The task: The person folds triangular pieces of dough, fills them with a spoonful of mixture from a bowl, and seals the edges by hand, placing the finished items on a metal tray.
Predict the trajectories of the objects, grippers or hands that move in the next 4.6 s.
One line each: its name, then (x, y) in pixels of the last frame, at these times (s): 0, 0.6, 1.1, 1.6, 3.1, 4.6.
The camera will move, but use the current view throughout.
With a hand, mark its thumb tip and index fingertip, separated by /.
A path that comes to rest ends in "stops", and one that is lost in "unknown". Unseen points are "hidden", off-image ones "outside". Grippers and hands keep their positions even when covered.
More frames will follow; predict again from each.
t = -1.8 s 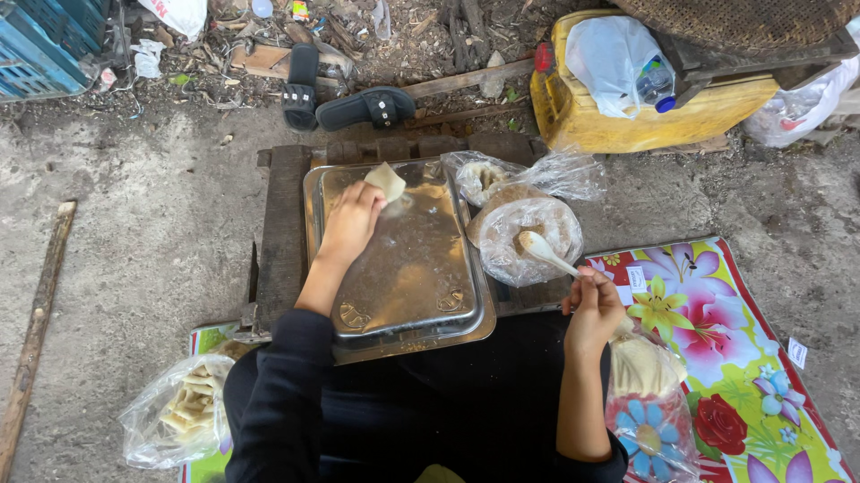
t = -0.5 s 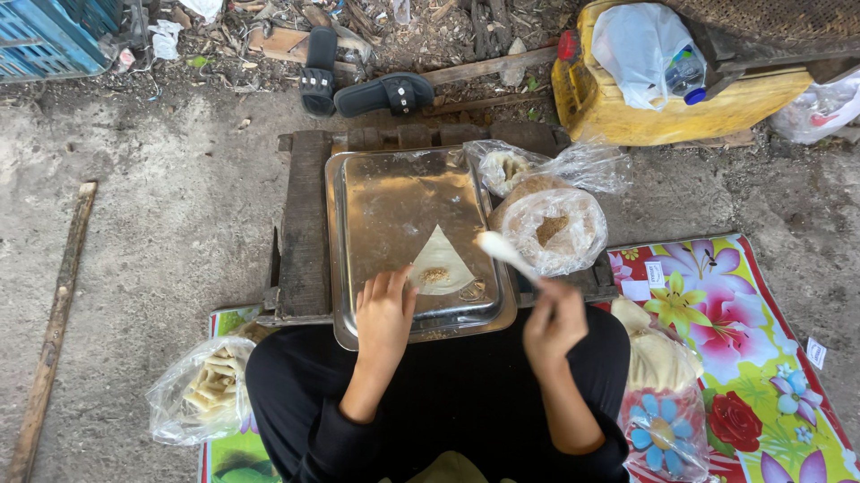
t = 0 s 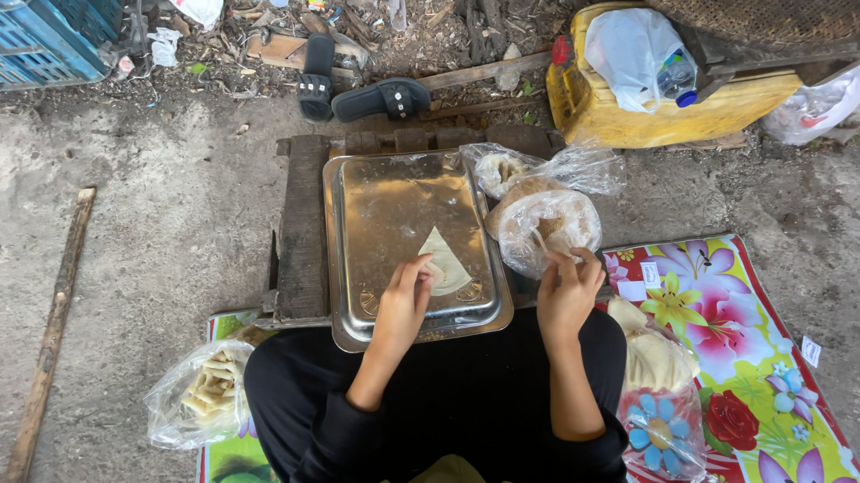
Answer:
white plastic spoon: (547, 248) (545, 243) (547, 242) (549, 242) (454, 280) (547, 242)
left hand: (430, 281)/(428, 257) (429, 287)/(427, 272) (414, 290)/(404, 277) (412, 293)/(405, 281) (405, 289)/(401, 282) (430, 290)/(433, 276)
right hand: (555, 265)/(554, 255) (539, 270)/(553, 254) (555, 251)/(563, 249) (559, 244)/(568, 245) (494, 310)/(485, 299) (451, 297)/(454, 275)

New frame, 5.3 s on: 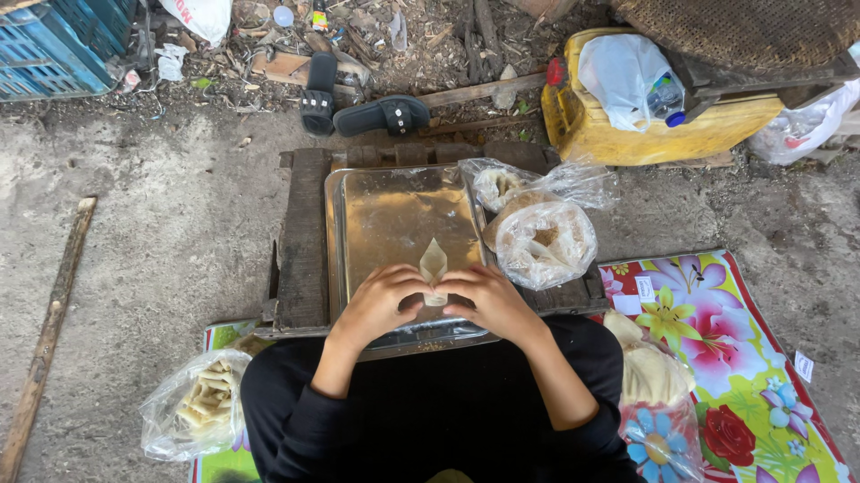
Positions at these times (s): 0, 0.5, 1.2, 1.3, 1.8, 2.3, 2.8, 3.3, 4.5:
triangular dough wrapper with filling: (434, 275) (432, 265) (435, 263) (435, 261) (434, 256) stops
left hand: (420, 306)/(429, 292) (422, 263)/(419, 259) (431, 277)/(425, 271) (431, 275)/(424, 269) (427, 273)/(428, 264) (423, 273)/(426, 261) (426, 269)/(426, 260) (425, 264)/(426, 259) (422, 257)/(426, 244)
right hand: (445, 315)/(438, 290) (439, 271)/(441, 266) (439, 267)/(447, 266) (439, 266)/(447, 263) (438, 263)/(444, 262) (438, 267)/(443, 261) (440, 264)/(443, 260) (437, 263)/(442, 253) (439, 252)/(438, 244)

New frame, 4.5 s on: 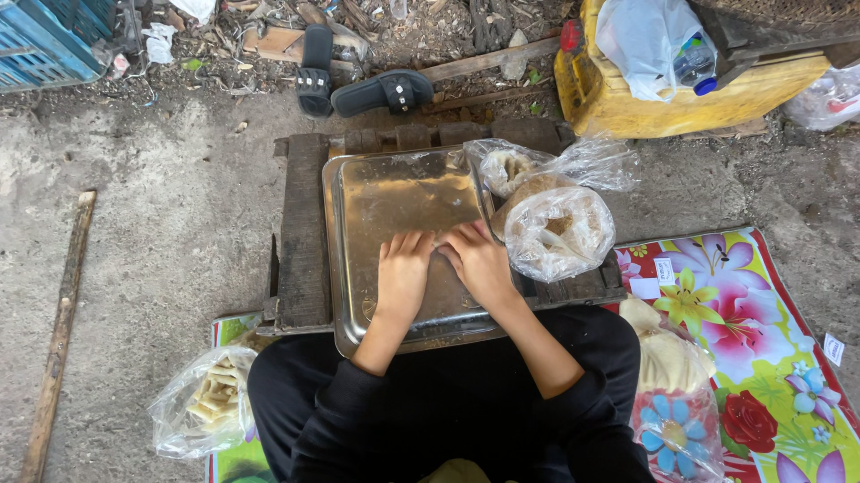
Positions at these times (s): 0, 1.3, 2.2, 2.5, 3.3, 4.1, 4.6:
triangular dough wrapper with filling: (438, 246) (434, 232) (463, 312) (454, 314) (365, 331) hidden hidden
left hand: (425, 253)/(429, 239) (416, 249)/(417, 230) (444, 333)/(440, 319) (437, 331)/(432, 318) (359, 348)/(348, 337) (221, 393)/(216, 385) (266, 363)/(263, 360)
right hand: (442, 248)/(442, 240) (553, 287)/(561, 263) (472, 350)/(443, 314) (469, 353)/(440, 322) (473, 334)/(471, 310) (664, 391)/(652, 384) (680, 379)/(681, 359)

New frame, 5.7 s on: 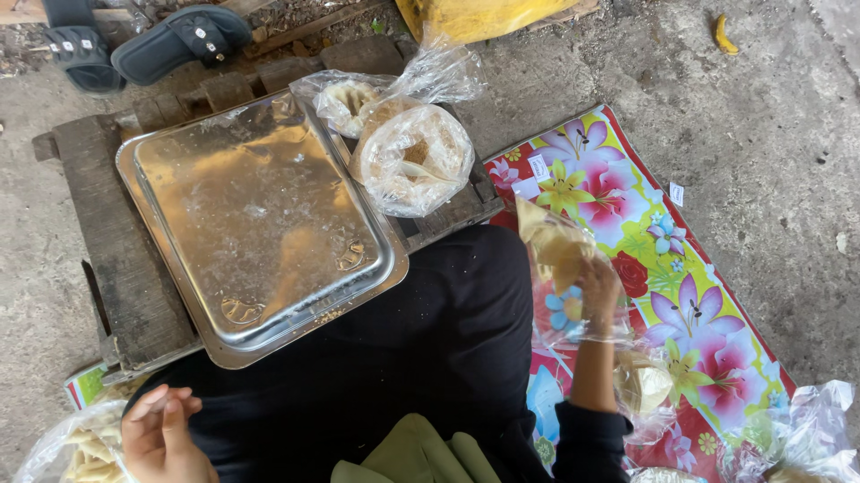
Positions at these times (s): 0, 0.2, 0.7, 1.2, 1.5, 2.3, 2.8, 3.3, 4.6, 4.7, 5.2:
stack of triangular dough wrappers: (562, 262) (564, 278) (571, 295) (421, 310) (320, 270) (204, 259) (194, 269) (195, 269) (174, 271) (169, 271) (187, 274)
triangular dough wrapper: hidden hidden hidden hidden hidden hidden (141, 162) (155, 174) (54, 187) stops
left hand: (171, 399)/(169, 399) (178, 396)/(173, 392) (182, 398)/(175, 388) (311, 307)/(366, 330) (278, 255)/(324, 241) (167, 282)/(186, 254) (153, 287)/(165, 261) (157, 286)/(172, 259) (124, 291)/(158, 249) stops
right hand: (585, 257)/(583, 253) (586, 274)/(584, 267) (587, 276)/(584, 273) (453, 315)/(449, 307) (363, 290)/(324, 281) (248, 244)/(238, 244) (229, 153)/(220, 152) (258, 175)/(252, 171) (216, 292)/(207, 292) (212, 290)/(207, 286) (183, 194)/(182, 194)

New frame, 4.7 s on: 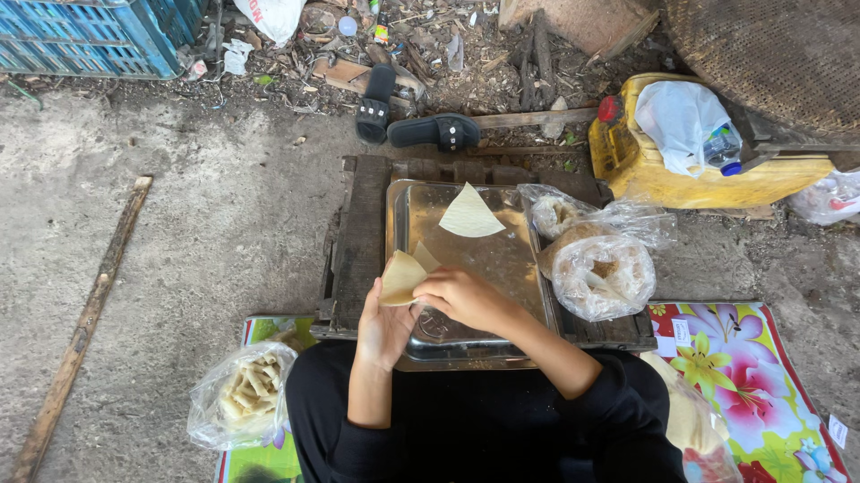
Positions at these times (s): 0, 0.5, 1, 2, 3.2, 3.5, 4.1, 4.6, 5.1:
stack of triangular dough wrappers: (403, 278) (414, 285) stops
triangular dough wrapper: hidden (425, 230) (462, 220) (472, 216) (476, 226) stops
triangular dough wrapper: hidden hidden hidden hidden (455, 259) (472, 257) (477, 255) (479, 256) (474, 249)
left hand: (376, 278)/(401, 258) (377, 277)/(404, 259) (383, 279)/(406, 261) stops
right hand: (420, 304)/(417, 300) (443, 230)/(441, 230) (477, 241)/(478, 237) (481, 254)/(477, 240) (479, 264)/(479, 260) (496, 262)/(494, 256) (500, 258)/(503, 249) (497, 273)/(503, 246) (475, 273)/(481, 266)

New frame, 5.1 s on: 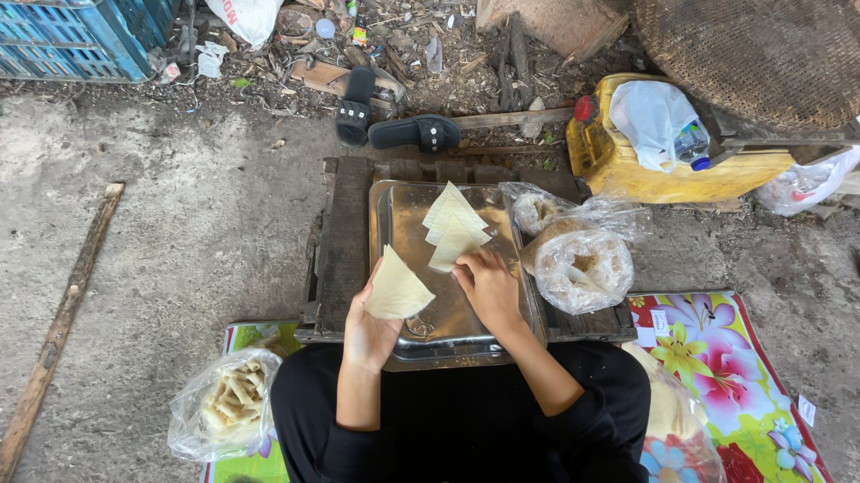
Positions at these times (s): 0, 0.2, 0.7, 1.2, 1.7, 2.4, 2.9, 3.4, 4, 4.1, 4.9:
left hand: (369, 284)/(388, 258) (369, 284)/(388, 258) (372, 288)/(392, 258) (377, 292)/(393, 263) (404, 301)/(388, 263) (385, 291)/(406, 275) (379, 290)/(410, 279) (402, 308)/(413, 287) (419, 312)/(426, 303) (421, 312)/(427, 305) (388, 302)/(393, 286)
right hand: (456, 273)/(462, 266) (455, 267)/(461, 256) (425, 330)/(426, 292) (419, 311)/(416, 304) (420, 300)/(414, 294) (410, 313)/(408, 308) (405, 313)/(408, 304) (416, 310)/(416, 304) (426, 310)/(420, 311) (426, 310)/(420, 310) (471, 233)/(468, 229)

